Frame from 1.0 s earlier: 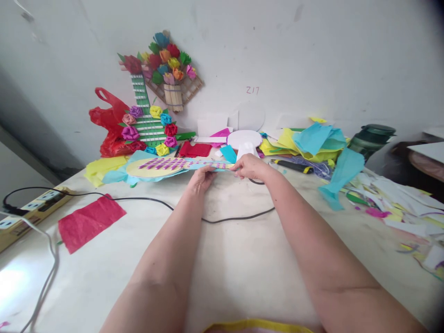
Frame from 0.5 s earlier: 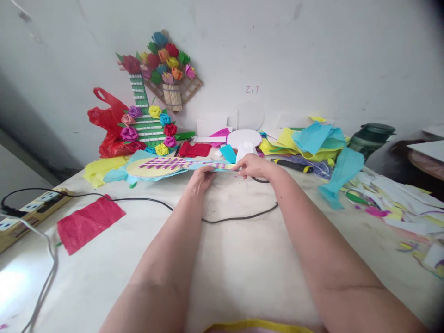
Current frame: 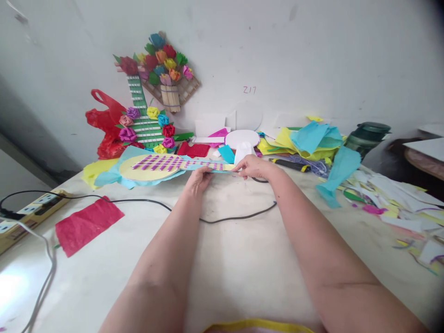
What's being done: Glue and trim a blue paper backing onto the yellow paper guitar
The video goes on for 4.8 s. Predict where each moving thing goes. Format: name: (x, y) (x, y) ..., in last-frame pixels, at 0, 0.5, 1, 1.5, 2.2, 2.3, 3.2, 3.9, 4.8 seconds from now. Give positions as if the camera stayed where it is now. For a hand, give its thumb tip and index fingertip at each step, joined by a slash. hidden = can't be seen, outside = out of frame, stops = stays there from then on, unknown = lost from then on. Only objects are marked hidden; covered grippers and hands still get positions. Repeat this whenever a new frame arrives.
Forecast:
yellow paper guitar with blue backing: (173, 164) (174, 164) (175, 165) (178, 164) (185, 159) (185, 159) (191, 158) (190, 160) (196, 163)
black-handled scissors: (255, 178) (258, 177) (259, 176) (253, 174) (249, 173) (249, 173) (255, 173) (260, 165) (230, 173)
left hand: (211, 170)/(206, 163) (211, 170)/(206, 163) (211, 170)/(207, 162) (212, 170)/(208, 160) (215, 171)/(212, 159) (216, 170)/(212, 159) (205, 163)/(207, 156) (201, 160)/(204, 154) (213, 165)/(216, 160)
right hand: (240, 176)/(233, 172) (243, 176)/(235, 172) (246, 175)/(236, 172) (234, 169)/(231, 160) (232, 165)/(234, 167) (233, 165)/(235, 167) (241, 166)/(241, 166) (247, 156)/(249, 157) (221, 172)/(223, 170)

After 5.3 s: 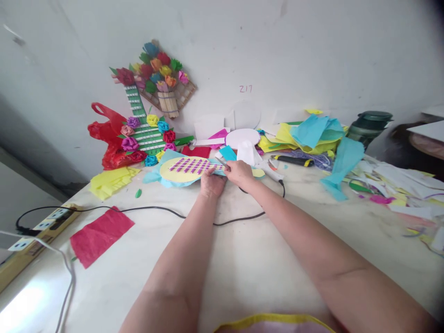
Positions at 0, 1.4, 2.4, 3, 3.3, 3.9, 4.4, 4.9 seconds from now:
yellow paper guitar with blue backing: (201, 166) (196, 164) (188, 167) (188, 169) (195, 167) stops
black-handled scissors: (230, 171) (230, 169) (222, 172) (228, 172) (225, 169) (226, 170) (223, 169) (221, 169)
left hand: (216, 169)/(219, 163) (217, 170)/(217, 163) (204, 166)/(204, 163) (200, 165)/(200, 162) (206, 165)/(212, 165) (214, 177)/(215, 171) stops
right hand: (225, 170)/(226, 169) (222, 167)/(223, 167) (216, 170)/(217, 172) (220, 164)/(221, 167) (219, 172)/(220, 171) (221, 172)/(222, 172) (218, 172)/(220, 172) (217, 173)/(218, 173)

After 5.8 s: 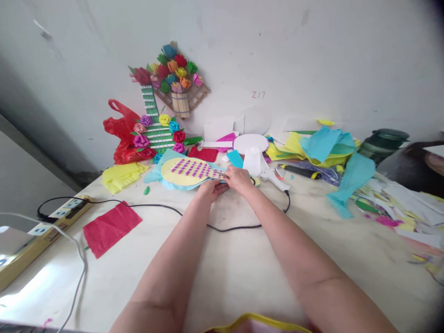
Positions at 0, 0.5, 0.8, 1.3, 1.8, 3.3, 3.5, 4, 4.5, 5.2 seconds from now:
black-handled scissors: (226, 176) (225, 174) (224, 174) (224, 174) (220, 173) (217, 170) (217, 170) (229, 166) (230, 181) (233, 182)
left hand: (221, 182)/(223, 175) (220, 180)/(222, 175) (220, 179)/(222, 175) (219, 178)/(220, 175) (219, 177)/(219, 173) (216, 176)/(216, 171) stops
right hand: (224, 178)/(225, 178) (223, 177)/(225, 177) (223, 177)/(225, 177) (223, 177)/(224, 177) (218, 175)/(220, 174) (217, 174)/(218, 173) (217, 174)/(218, 172) (222, 168)/(229, 170) (223, 181)/(228, 182) (223, 180)/(226, 178)

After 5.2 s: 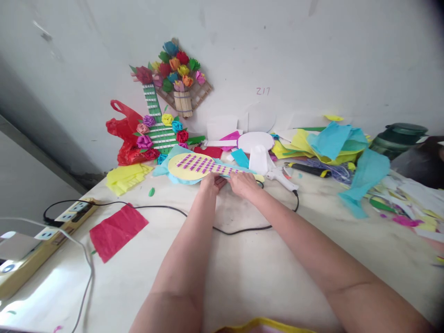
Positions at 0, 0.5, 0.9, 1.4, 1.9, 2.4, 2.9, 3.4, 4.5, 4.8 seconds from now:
left hand: (220, 175)/(219, 170) (220, 175)/(218, 169) (220, 174)/(218, 170) (219, 172)/(218, 170) (222, 175)/(219, 171) (215, 165)/(218, 164) (212, 163)/(216, 164) (205, 161)/(217, 155) unknown

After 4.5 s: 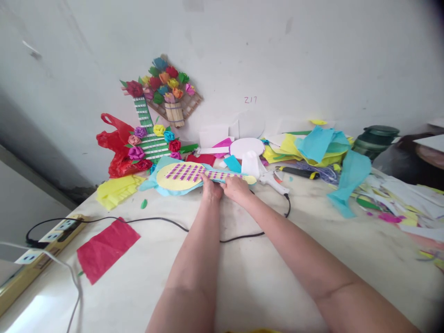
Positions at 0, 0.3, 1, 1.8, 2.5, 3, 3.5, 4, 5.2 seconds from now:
black-handled scissors: (237, 187) (240, 187) hidden hidden hidden hidden (255, 188) hidden hidden
right hand: (222, 184)/(226, 184) (225, 185)/(228, 183) (228, 184)/(231, 183) (231, 184)/(234, 183) (233, 184)/(237, 184) (237, 184)/(241, 183) (237, 184)/(242, 186) (230, 183)/(234, 184) (230, 184)/(234, 183)

